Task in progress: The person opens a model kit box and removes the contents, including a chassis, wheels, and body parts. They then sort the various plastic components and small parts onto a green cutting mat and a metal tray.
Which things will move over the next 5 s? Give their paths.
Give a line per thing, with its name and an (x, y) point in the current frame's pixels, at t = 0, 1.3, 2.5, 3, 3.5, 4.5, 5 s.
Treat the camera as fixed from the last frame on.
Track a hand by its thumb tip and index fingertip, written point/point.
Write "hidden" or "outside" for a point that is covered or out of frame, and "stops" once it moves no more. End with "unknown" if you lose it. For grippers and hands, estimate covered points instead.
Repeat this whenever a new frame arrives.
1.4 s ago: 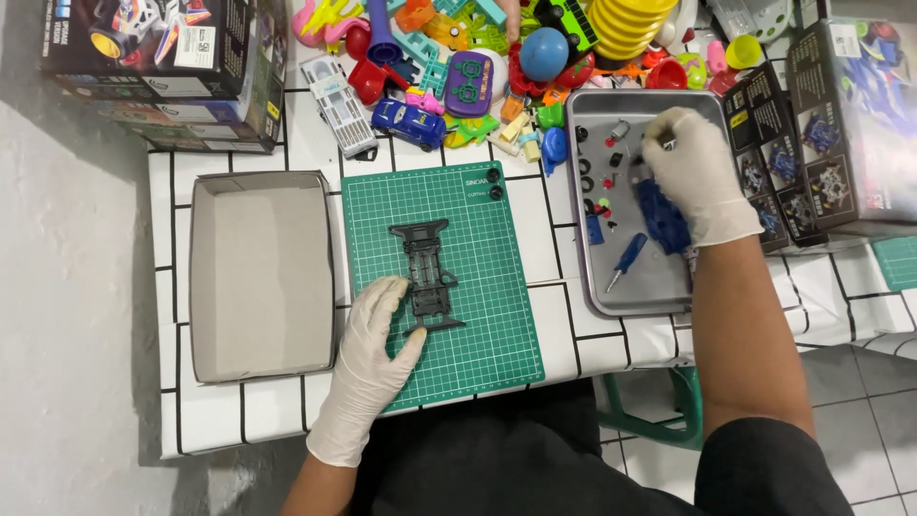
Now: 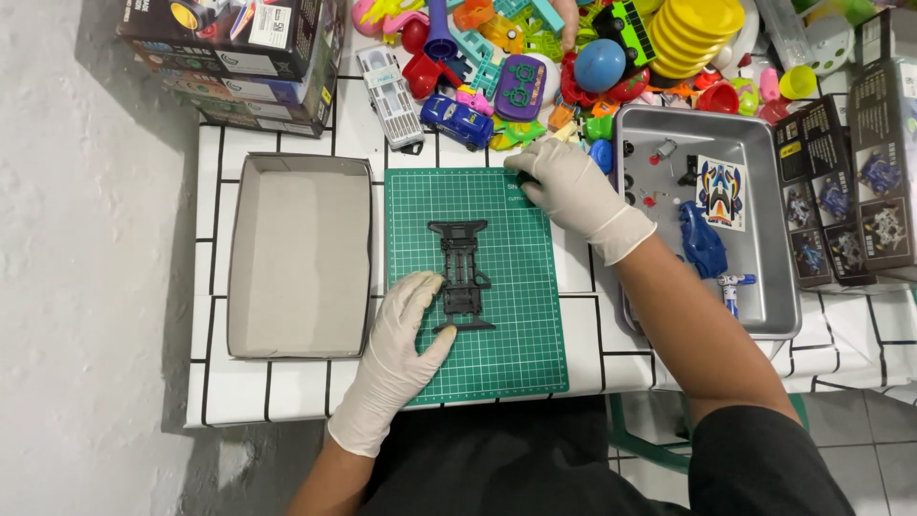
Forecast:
black rubber tire: (630, 181) (630, 181) (630, 181) (630, 181) (630, 181) (546, 168) (504, 162)
left hand: (454, 326)/(440, 278) (453, 324)/(440, 279) (454, 325)/(440, 278) (455, 326)/(441, 280) (492, 313)/(478, 269) (623, 192)/(636, 186) (499, 176)/(506, 162)
right hand: (527, 186)/(511, 166) (628, 152)/(622, 134) (535, 202)/(523, 184) (562, 188)/(554, 169) (639, 217)/(635, 202) (709, 247)/(713, 224) (594, 211)/(588, 182)

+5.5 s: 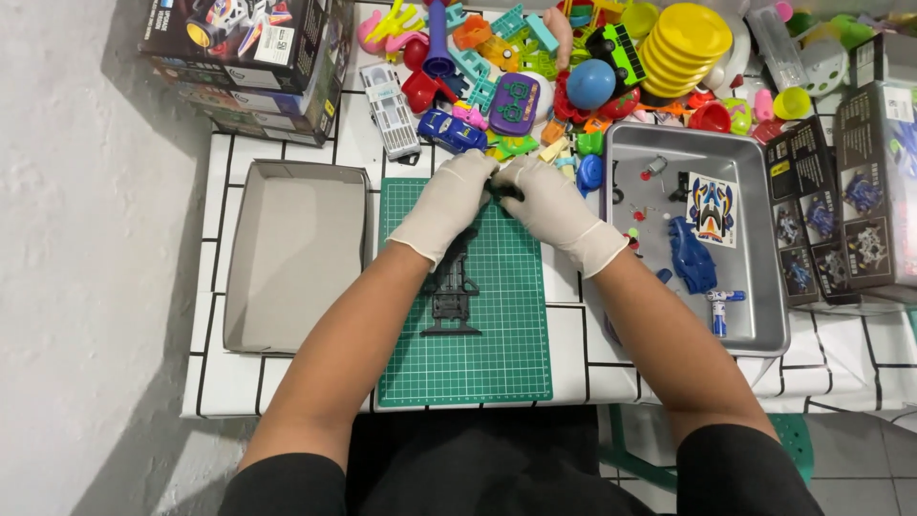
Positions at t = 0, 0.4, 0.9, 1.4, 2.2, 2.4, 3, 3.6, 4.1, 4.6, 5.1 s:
black rubber tire: (618, 196) (618, 196) (618, 196) (618, 196) hidden hidden (477, 200) hidden hidden hidden hidden
black rubber tire: (676, 195) (676, 195) (682, 191) (686, 188) (704, 225) (701, 224) (501, 207) stops
left hand: (482, 196)/(490, 182) (463, 190)/(473, 180) (478, 195)/(483, 184) (489, 186)/(501, 166) (616, 192)/(623, 190) (618, 186)/(630, 176) (469, 211)/(474, 191) (472, 213)/(482, 188) (477, 215)/(487, 186) (495, 224)/(497, 181) (501, 217)/(503, 189)
right hand: (504, 200)/(493, 184) (497, 195)/(486, 176) (645, 173)/(640, 153) (677, 194)/(675, 177) (707, 234)/(707, 224) (703, 232)/(712, 215) (506, 214)/(496, 197) (499, 217)/(494, 201) (504, 214)/(501, 202) (537, 217)/(527, 188) (530, 213)/(519, 186)

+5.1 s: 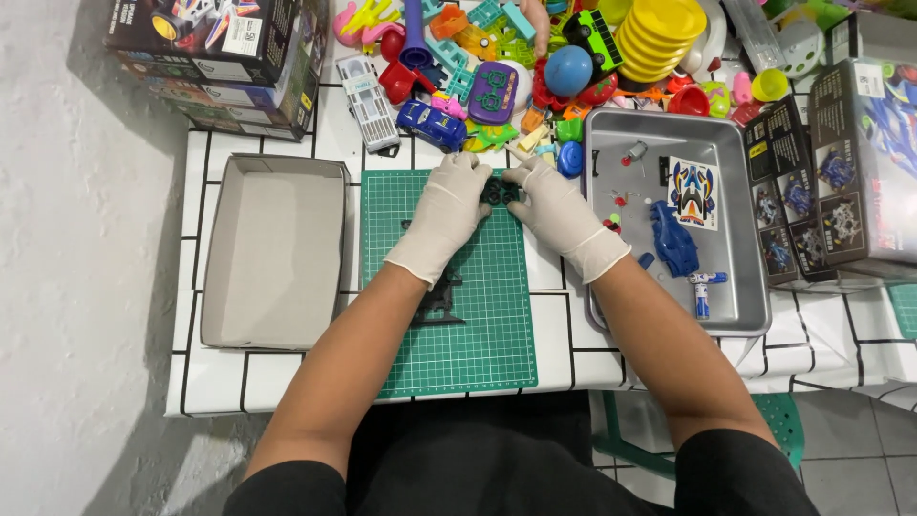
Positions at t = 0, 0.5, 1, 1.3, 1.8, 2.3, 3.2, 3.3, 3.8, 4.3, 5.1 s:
black toy car chassis: (437, 287) (437, 287) (437, 287) (437, 287) (433, 275) (432, 275) (436, 272) (435, 273) (439, 262) stops
thin metal axle: hidden hidden hidden hidden (551, 294) (551, 294) (551, 294) (551, 294) (551, 291) (617, 232) (710, 148)
left hand: (484, 208)/(485, 179) (459, 210)/(463, 169) (466, 207)/(466, 170) (452, 212)/(447, 174) (426, 327)/(408, 285) (423, 322)/(421, 299) stops
right hand: (512, 203)/(500, 176) (539, 209)/(530, 181) (577, 258)/(578, 229) (583, 287)/(581, 262) (455, 319)/(463, 300) (454, 320)/(462, 315) (457, 318)/(466, 315) (459, 317)/(466, 314) (552, 293)/(548, 283) (643, 214)/(646, 235) (680, 172)/(670, 169)

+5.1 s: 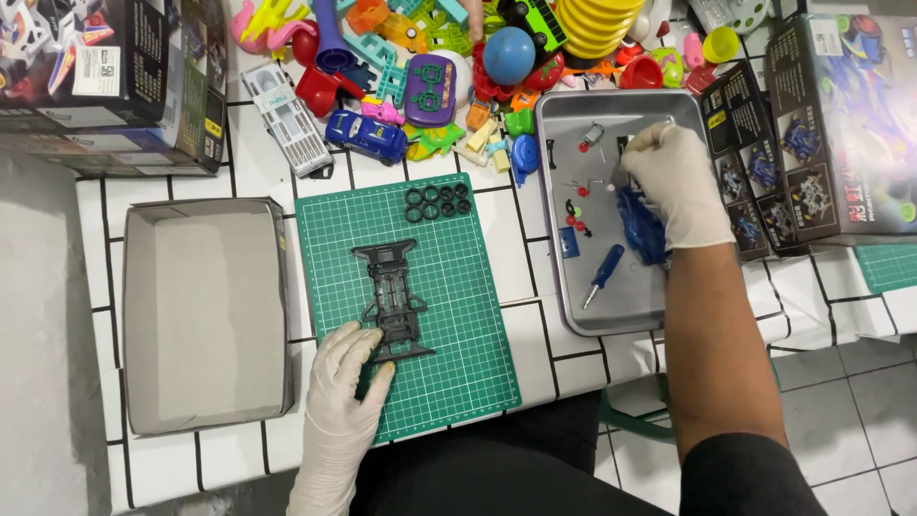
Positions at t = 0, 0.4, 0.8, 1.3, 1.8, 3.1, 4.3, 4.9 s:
thin metal axle: (665, 129) hidden hidden hidden hidden (467, 346) (371, 349) (330, 330)
thin metal axle: (602, 152) (602, 152) hidden hidden hidden (460, 353) (360, 352) (324, 334)
left hand: (387, 364)/(376, 335) (387, 363)/(377, 336) (387, 363)/(375, 336) (385, 364)/(375, 336) (386, 365)/(374, 336) (478, 411)/(426, 309) (396, 400)/(327, 335) (348, 384)/(287, 347)
right hand: (637, 163)/(626, 161) (611, 135)/(603, 135) (599, 146)/(608, 146) (600, 135)/(624, 140) (593, 141)/(630, 138) (451, 345)/(455, 352) (364, 371)/(373, 373) (341, 339)/(356, 339)

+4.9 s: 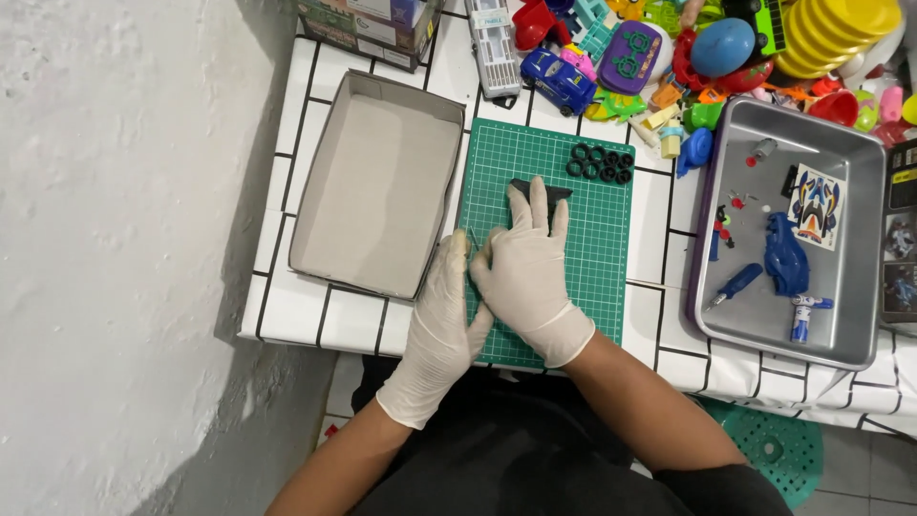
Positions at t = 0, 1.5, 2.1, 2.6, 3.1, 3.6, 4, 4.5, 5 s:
thin metal axle: (471, 247) (472, 257) (486, 258) stops
thin metal axle: (473, 247) (474, 257) (488, 258) stops
left hand: (486, 297)/(461, 240) (485, 292)/(461, 241) (490, 293)/(467, 239) (525, 309)/(522, 270) (615, 344)/(625, 307) (643, 375)/(641, 348) (639, 370)/(640, 345) stops
right hand: (485, 257)/(495, 262) (488, 276)/(475, 253) (575, 286)/(594, 244) (783, 292)/(781, 287) (777, 244)/(775, 226) (737, 204)/(730, 199) (767, 182)/(761, 173) (753, 171)/(750, 165) (745, 161)/(738, 150)

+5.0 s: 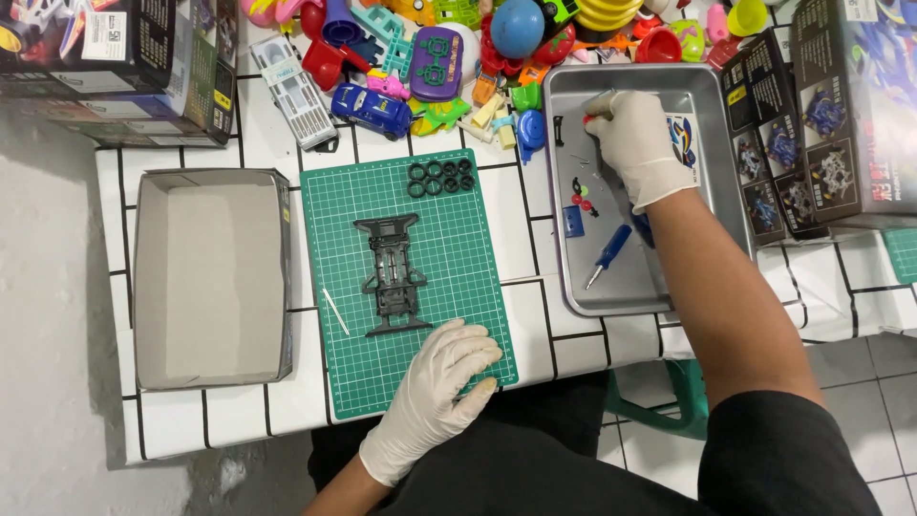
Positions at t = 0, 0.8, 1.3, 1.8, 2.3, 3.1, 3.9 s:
right hand: (592, 122)/(584, 112) (593, 211)/(587, 201) (583, 209)/(582, 200) (581, 208)/(581, 205) (591, 205)/(584, 202) (584, 199)/(572, 190) (580, 205)/(576, 199)

